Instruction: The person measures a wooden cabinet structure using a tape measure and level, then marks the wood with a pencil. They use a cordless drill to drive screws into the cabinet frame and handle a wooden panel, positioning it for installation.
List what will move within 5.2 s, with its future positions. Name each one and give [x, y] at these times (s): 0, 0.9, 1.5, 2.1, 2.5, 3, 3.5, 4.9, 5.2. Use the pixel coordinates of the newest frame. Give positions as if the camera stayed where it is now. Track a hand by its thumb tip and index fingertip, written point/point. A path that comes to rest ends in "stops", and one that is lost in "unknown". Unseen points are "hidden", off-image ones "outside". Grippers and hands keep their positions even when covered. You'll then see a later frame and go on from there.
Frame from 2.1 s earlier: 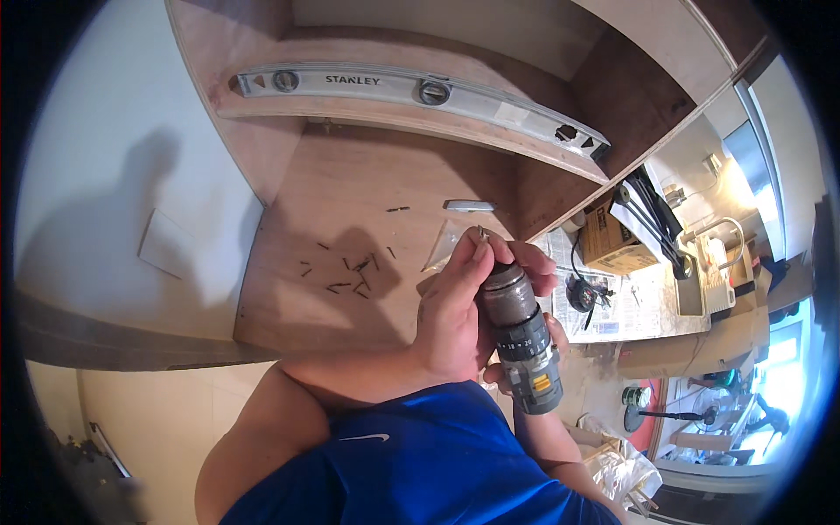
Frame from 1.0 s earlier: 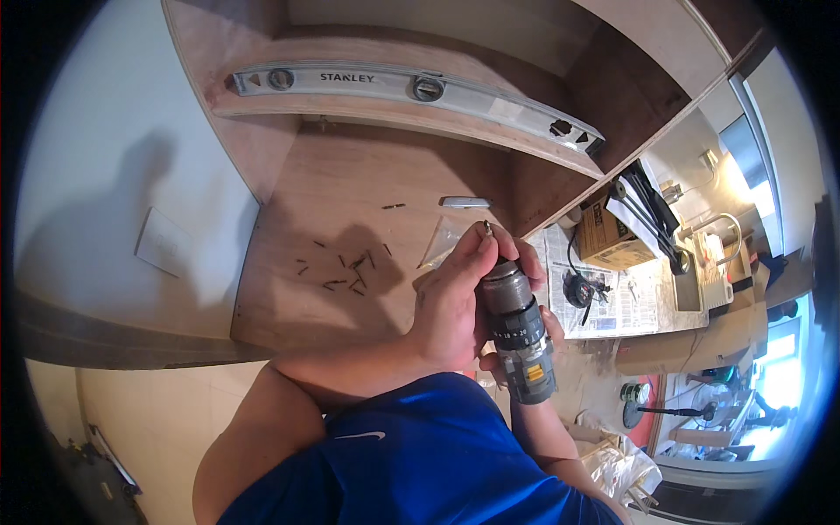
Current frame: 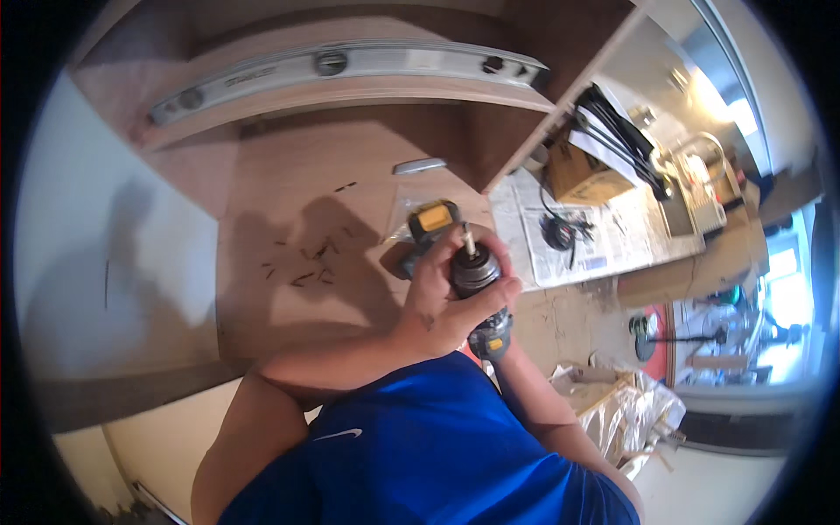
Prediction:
grey and yellow cordless drill: [478, 291] [564, 327] [649, 317] [647, 316] [627, 325] [600, 324] [596, 325] [550, 301] [546, 301]
left hand: [514, 286]/[502, 258] [603, 275]/[604, 286] [657, 267]/[658, 268] [676, 261]/[681, 272] [658, 270]/[652, 277] [626, 271]/[621, 281] [631, 276]/[625, 283] [560, 258]/[555, 265] [554, 245]/[551, 259]
right hand: [487, 267]/[455, 241] [542, 334]/[558, 312] [629, 338]/[620, 305] [625, 326]/[627, 310] [614, 336]/[640, 305] [594, 337]/[614, 307] [586, 332]/[597, 308] [570, 309]/[575, 301] [569, 302]/[571, 291]

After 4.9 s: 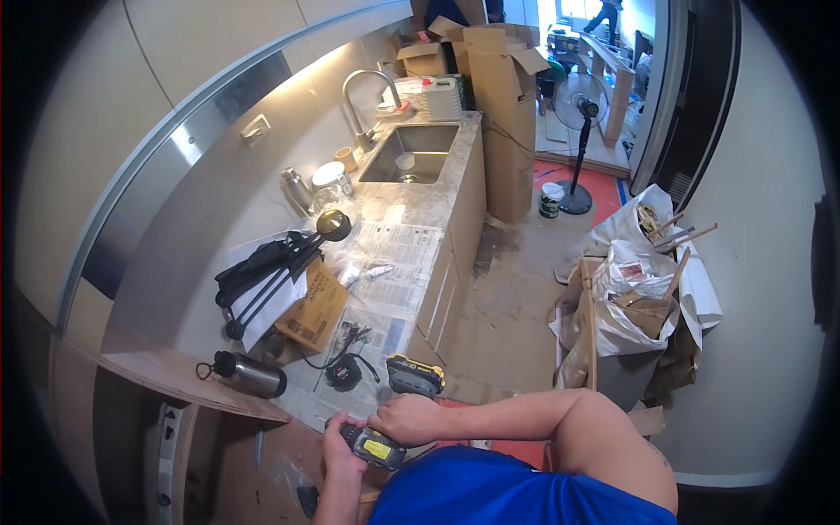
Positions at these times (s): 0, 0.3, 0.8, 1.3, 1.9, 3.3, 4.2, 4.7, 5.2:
grey and yellow cordless drill: [377, 441] [368, 451] outside outside [254, 515] [235, 501] stops
small metal shelf pin: hidden hidden hidden hidden [279, 475] [273, 476] [239, 431] hidden hidden
small metal shelf pin: hidden hidden hidden hidden [281, 474] [274, 476] hidden hidden [320, 435]
left hand: [343, 412]/[345, 421] [322, 421]/[333, 430] outside/[266, 502] outside/[250, 515] [251, 512]/[249, 501] [264, 492]/[255, 484] [239, 440]/[236, 432] [212, 405]/[210, 399] [207, 405]/[206, 398]
right hand: [388, 431]/[384, 422] [375, 437]/[366, 428] [331, 522]/[286, 499] [312, 446]/[303, 441] [282, 475]/[277, 471] [277, 475]/[269, 470] [241, 432]/[241, 426] [249, 413]/[250, 407] [314, 431]/[317, 428]

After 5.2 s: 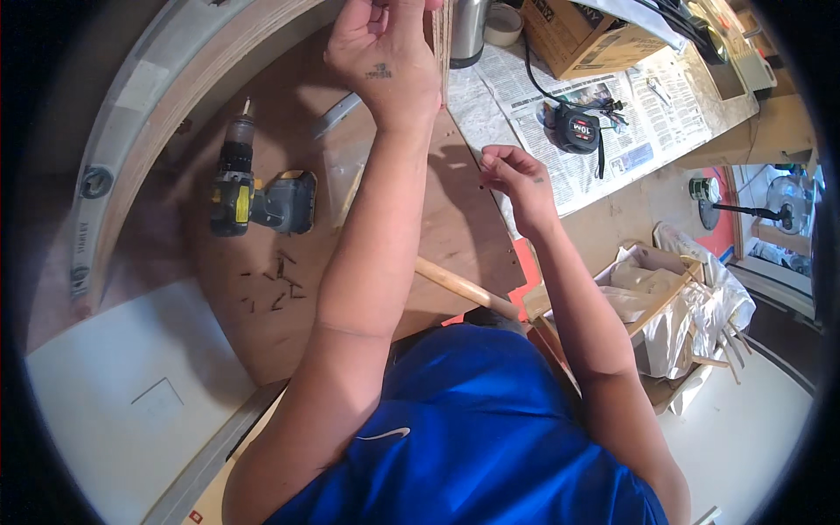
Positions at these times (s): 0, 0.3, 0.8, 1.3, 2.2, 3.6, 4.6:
right hand: [488, 157]/[485, 154] [504, 169]/[500, 166] stops

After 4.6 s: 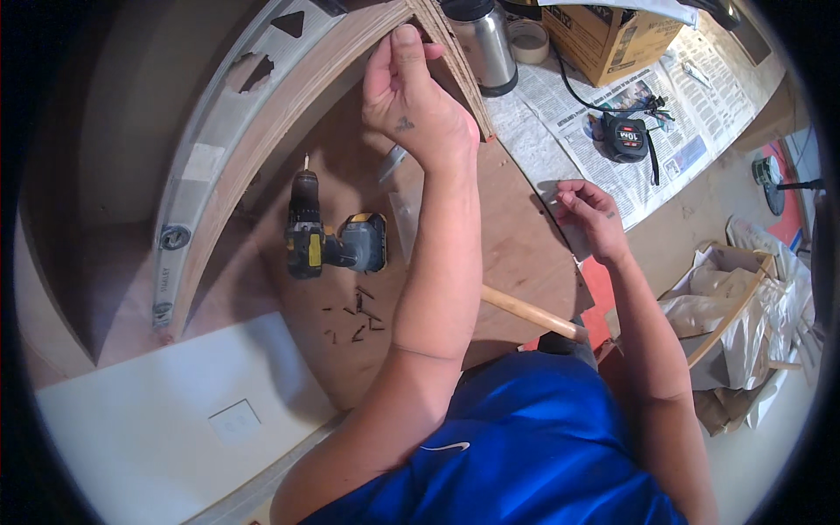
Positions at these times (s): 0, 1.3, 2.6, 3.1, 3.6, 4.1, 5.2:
small metal shelf pin: [408, 25] [407, 25] hidden hidden hidden [391, 22] [396, 27]
left hand: [401, 31]/[405, 23] [402, 30]/[404, 29] [408, 29]/[400, 16] [405, 29]/[400, 19] [401, 29]/[397, 22] [381, 34]/[387, 30] [390, 33]/[390, 27]

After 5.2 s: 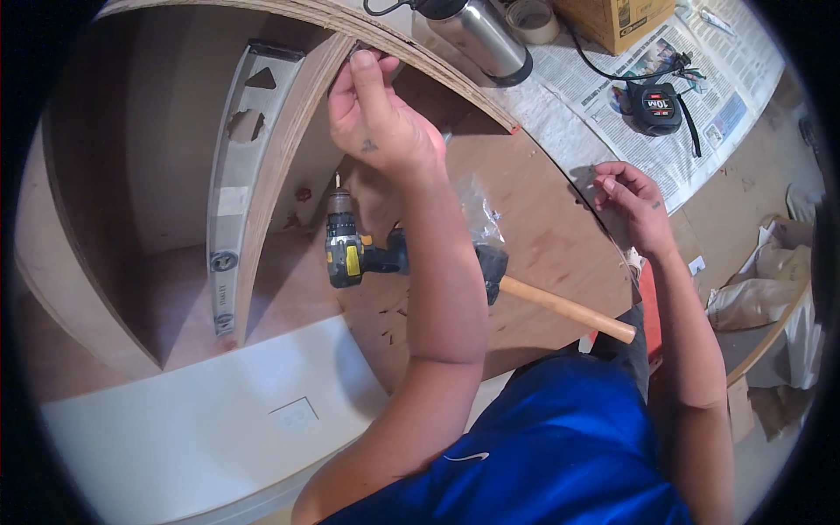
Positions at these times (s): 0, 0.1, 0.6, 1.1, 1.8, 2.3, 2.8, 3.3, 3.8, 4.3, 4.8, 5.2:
grey and yellow cordless drill: [354, 249] [354, 249] [354, 249] [354, 249] [354, 249] [353, 245] [325, 171] [339, 149] [353, 167] [355, 170] [354, 238] [346, 287]
left hand: [357, 58]/[361, 51] [358, 58]/[361, 51] [365, 54]/[367, 46] [423, 243]/[419, 231] [424, 296]/[419, 294] [373, 235]/[364, 226] [338, 151]/[349, 128] [334, 131]/[354, 106] [319, 136]/[353, 117] [320, 137]/[355, 117] [357, 224]/[372, 210] [369, 274]/[367, 269]
right hand: [607, 179]/[597, 172] [606, 179]/[596, 172] [606, 179]/[598, 170] [607, 179]/[602, 171] [575, 165]/[583, 151] [568, 176]/[588, 156] [566, 176]/[587, 154] [567, 180]/[588, 154] [566, 181]/[588, 156] [567, 180]/[588, 155] [568, 177]/[586, 154] [570, 172]/[588, 152]

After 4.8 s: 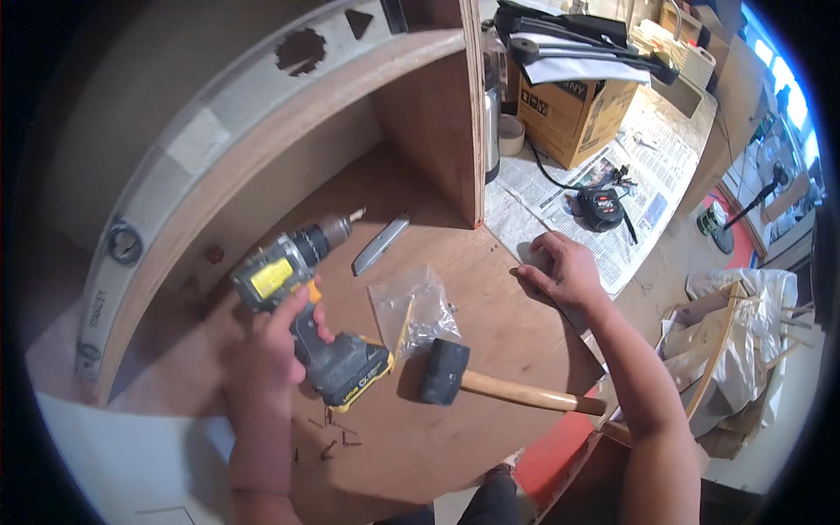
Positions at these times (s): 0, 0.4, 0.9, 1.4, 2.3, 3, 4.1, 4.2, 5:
grey and yellow cordless drill: [299, 295] [268, 365] [237, 365] [228, 342] [239, 367] [215, 355] stops
silver Stanley spirit level: [126, 241] [126, 241] [126, 241] [126, 241] [132, 301] [522, 273] [428, 290] stops
plywood shelf panel: [184, 203] [184, 203] [184, 203] [184, 203] [184, 203] [184, 203] [184, 203] [161, 170] [224, 197]
left hand: [297, 286]/[312, 278] [292, 359]/[289, 353] [276, 352]/[268, 350] [258, 326]/[248, 326] [250, 349]/[231, 340] [233, 424]/[198, 401] [120, 394]/[142, 369] [113, 380]/[134, 354] [112, 365]/[116, 346]
right hand: [523, 270]/[539, 250] [525, 266]/[539, 248] [536, 254]/[546, 245] [530, 255]/[540, 246] [188, 313]/[157, 263] [544, 266]/[547, 260] [403, 205]/[398, 224] [377, 170]/[367, 182] [339, 114]/[331, 120]

